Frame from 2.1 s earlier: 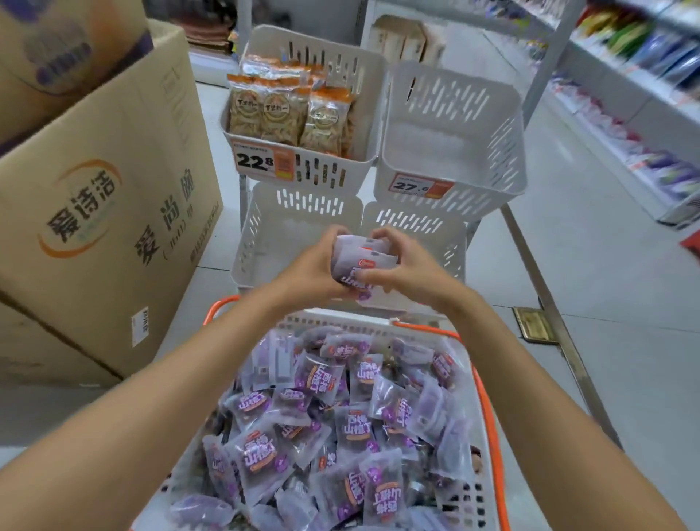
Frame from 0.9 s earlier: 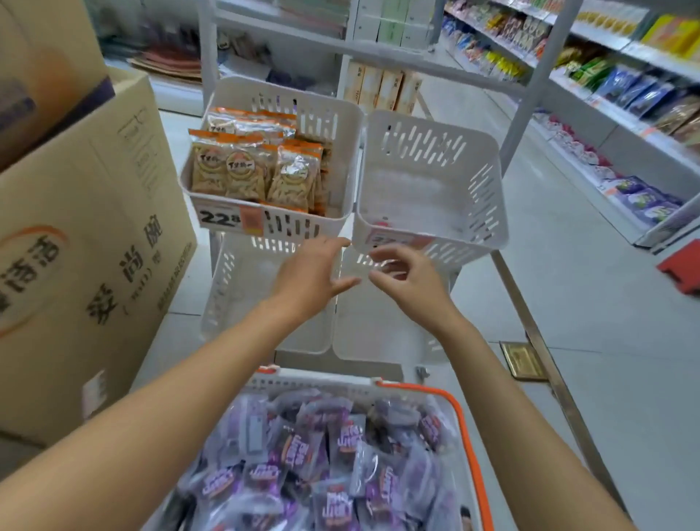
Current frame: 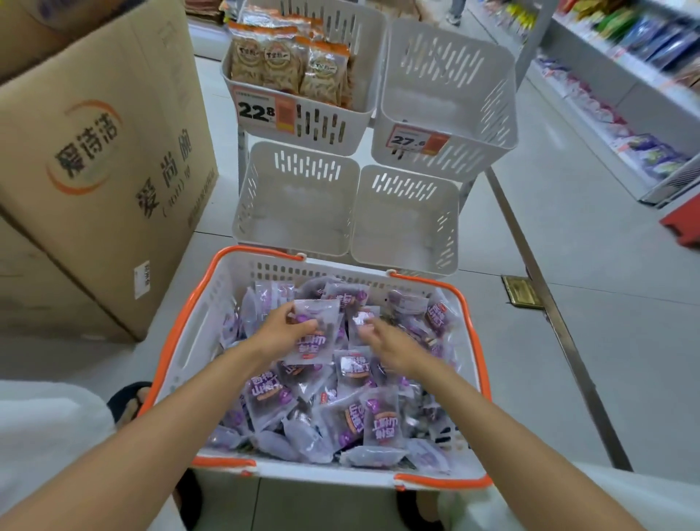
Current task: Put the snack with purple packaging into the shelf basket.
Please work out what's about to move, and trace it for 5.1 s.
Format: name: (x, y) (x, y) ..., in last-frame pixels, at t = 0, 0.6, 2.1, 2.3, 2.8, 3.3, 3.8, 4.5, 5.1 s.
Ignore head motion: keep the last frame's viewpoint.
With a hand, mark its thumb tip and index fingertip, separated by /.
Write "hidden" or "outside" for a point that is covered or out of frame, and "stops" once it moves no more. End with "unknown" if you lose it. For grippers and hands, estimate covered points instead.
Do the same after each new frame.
bunch of purple snack packets: (313, 331) (296, 319) (443, 85) (438, 75) (401, 121) (401, 111) stops
bunch of purple snack packets: hidden hidden hidden hidden hidden hidden hidden (272, 303) (345, 247)
left hand: (317, 321)/(314, 318) (294, 315)/(289, 309) (400, 136)/(377, 78) (406, 122)/(386, 71) (404, 128)/(381, 81) (356, 228)/(343, 194) (308, 322)/(297, 296) (283, 311)/(285, 308) (353, 269)/(359, 258)
right hand: (357, 334)/(359, 336) (357, 361)/(365, 344) (434, 89)/(450, 79) (427, 79)/(444, 63) (398, 122)/(395, 109) (371, 231)/(366, 223) (370, 337)/(375, 320) (368, 330)/(364, 310) (344, 253)/(350, 213)

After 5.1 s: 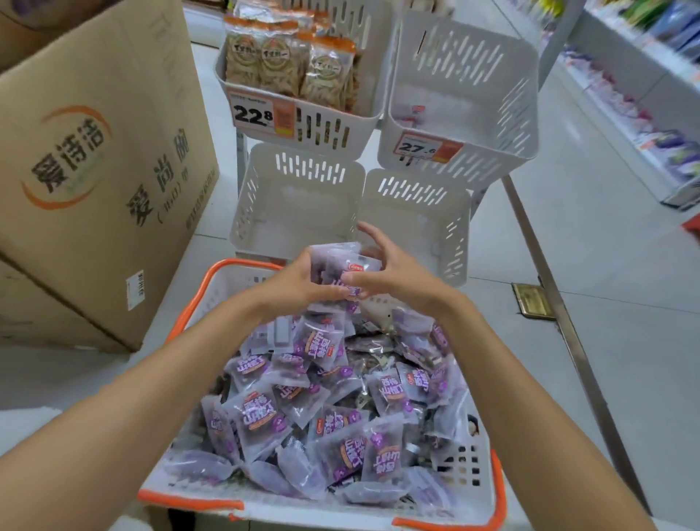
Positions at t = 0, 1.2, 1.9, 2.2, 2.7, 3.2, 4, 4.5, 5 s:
bunch of purple snack packets: (343, 272) (414, 102) (414, 102) (414, 102) (414, 102) (414, 102) (414, 102) hidden hidden
bunch of purple snack packets: hidden hidden hidden (280, 332) (235, 342) (270, 332) (406, 130) (422, 81) (408, 86)
left hand: (352, 296)/(359, 284) (399, 148)/(385, 95) (291, 335)/(284, 297) (282, 345)/(272, 338) (250, 342)/(247, 335) (264, 314)/(279, 321) (406, 175)/(401, 125) (419, 133)/(393, 62) (420, 133)/(395, 64)
right hand: (342, 278)/(351, 230) (427, 119)/(423, 98) (326, 356)/(328, 343) (294, 336)/(302, 305) (289, 385)/(295, 339) (290, 356)/(283, 314) (407, 142)/(412, 117) (416, 85)/(426, 67) (391, 110)/(420, 67)

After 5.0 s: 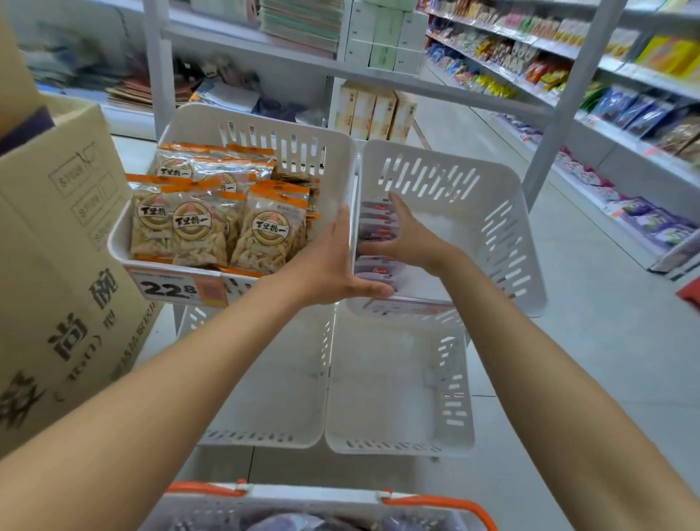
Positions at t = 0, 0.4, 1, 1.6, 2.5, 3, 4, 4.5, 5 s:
bunch of purple snack packets: hidden hidden outside outside (311, 446) (443, 170) (380, 189) stops
left hand: (396, 292)/(358, 201) (380, 305)/(356, 244) outside outside (314, 513)/(296, 380) (408, 273)/(380, 197) (399, 283)/(356, 191) (400, 279)/(358, 188) (346, 365)/(332, 318)
right hand: (358, 247)/(390, 192) (393, 275)/(411, 230) outside outside (308, 504)/(302, 414) (438, 170)/(444, 172) (384, 176)/(395, 163) (381, 184)/(385, 184) (387, 369)/(377, 346)

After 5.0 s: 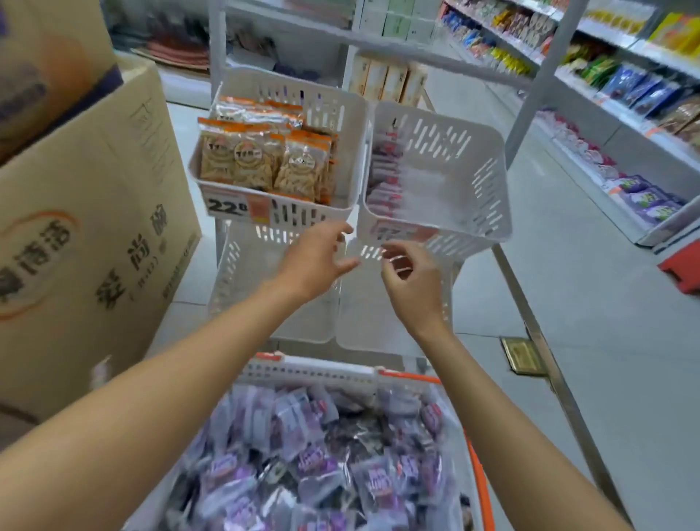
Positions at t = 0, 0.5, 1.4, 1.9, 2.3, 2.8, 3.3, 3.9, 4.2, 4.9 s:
bunch of purple snack packets: hidden (308, 461) (338, 427) (329, 400) (423, 218) (424, 222) hidden hidden hidden hidden
bunch of purple snack packets: hidden hidden hidden hidden hidden hidden hidden hidden (346, 456) (295, 478)
left hand: (358, 262)/(348, 230) (262, 446)/(255, 416) (292, 436)/(292, 431) (334, 441)/(319, 400) (393, 272)/(378, 196) (399, 225)/(391, 187) (391, 246)/(387, 215) (291, 453)/(282, 420) (339, 513)/(331, 447) (304, 492)/(293, 452)
right hand: (386, 265)/(380, 248) (312, 486)/(319, 438) (351, 442)/(364, 406) (318, 426)/(333, 360) (411, 240)/(427, 216) (424, 217)/(420, 223) (422, 224)/(424, 211) (362, 505)/(353, 465) (324, 490)/(337, 424) (307, 472)/(309, 454)

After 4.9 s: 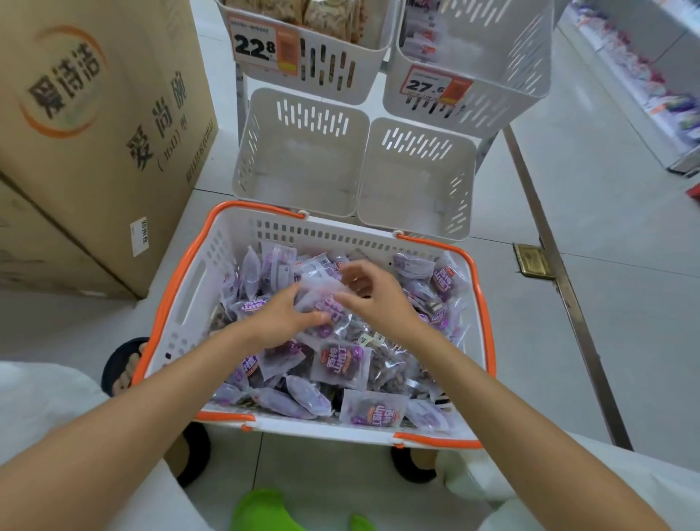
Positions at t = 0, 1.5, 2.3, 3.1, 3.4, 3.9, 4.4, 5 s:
bunch of purple snack packets: (324, 303) (440, 73) (454, 70) (457, 56) stops
bunch of purple snack packets: hidden hidden hidden hidden (293, 265) (217, 254) (235, 247) (221, 239)
left hand: (331, 317)/(319, 293) (427, 120)/(417, 29) (429, 84)/(423, 26) (282, 273)/(271, 245) (289, 286)/(282, 229) (229, 273)/(229, 261) (255, 261)/(247, 245) (237, 247)/(224, 236)
right hand: (335, 296)/(336, 284) (444, 90)/(450, 49) (445, 76)/(453, 49) (324, 316)/(323, 268) (305, 266)/(306, 254) (273, 315)/(280, 324) (274, 304)/(276, 290) (314, 251)/(321, 234)

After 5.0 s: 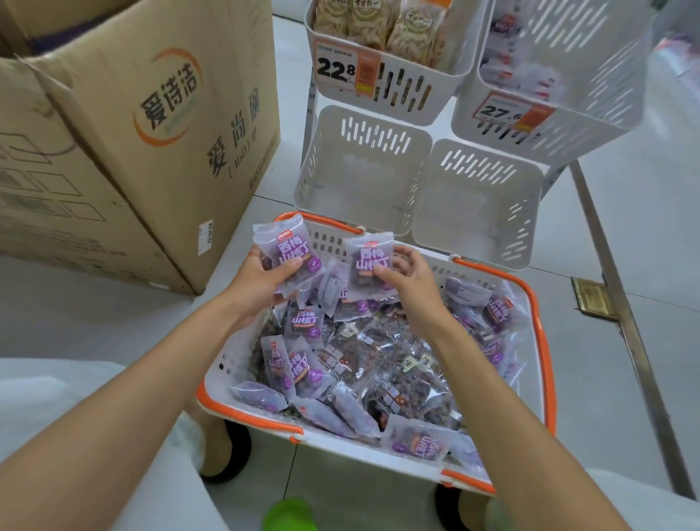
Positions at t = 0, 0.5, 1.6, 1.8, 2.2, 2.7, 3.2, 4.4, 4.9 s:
bunch of purple snack packets: (287, 250) (385, 235) (541, 54) stops
bunch of purple snack packets: hidden hidden hidden hidden hidden hidden hidden (281, 271) (378, 233)
left hand: (299, 258)/(289, 247) (391, 281)/(379, 236) (528, 93)/(513, 25) (529, 90)/(512, 25) (524, 93)/(512, 34) (427, 220)/(419, 196) (307, 301)/(299, 277) (286, 269)/(285, 262) (387, 269)/(381, 227)
right hand: (373, 269)/(382, 253) (390, 256)/(425, 194) (528, 62)/(535, 47) (517, 72)/(532, 51) (519, 64)/(547, 33) (448, 232)/(448, 218) (347, 302)/(374, 282) (355, 315)/(350, 303) (379, 242)/(397, 193)

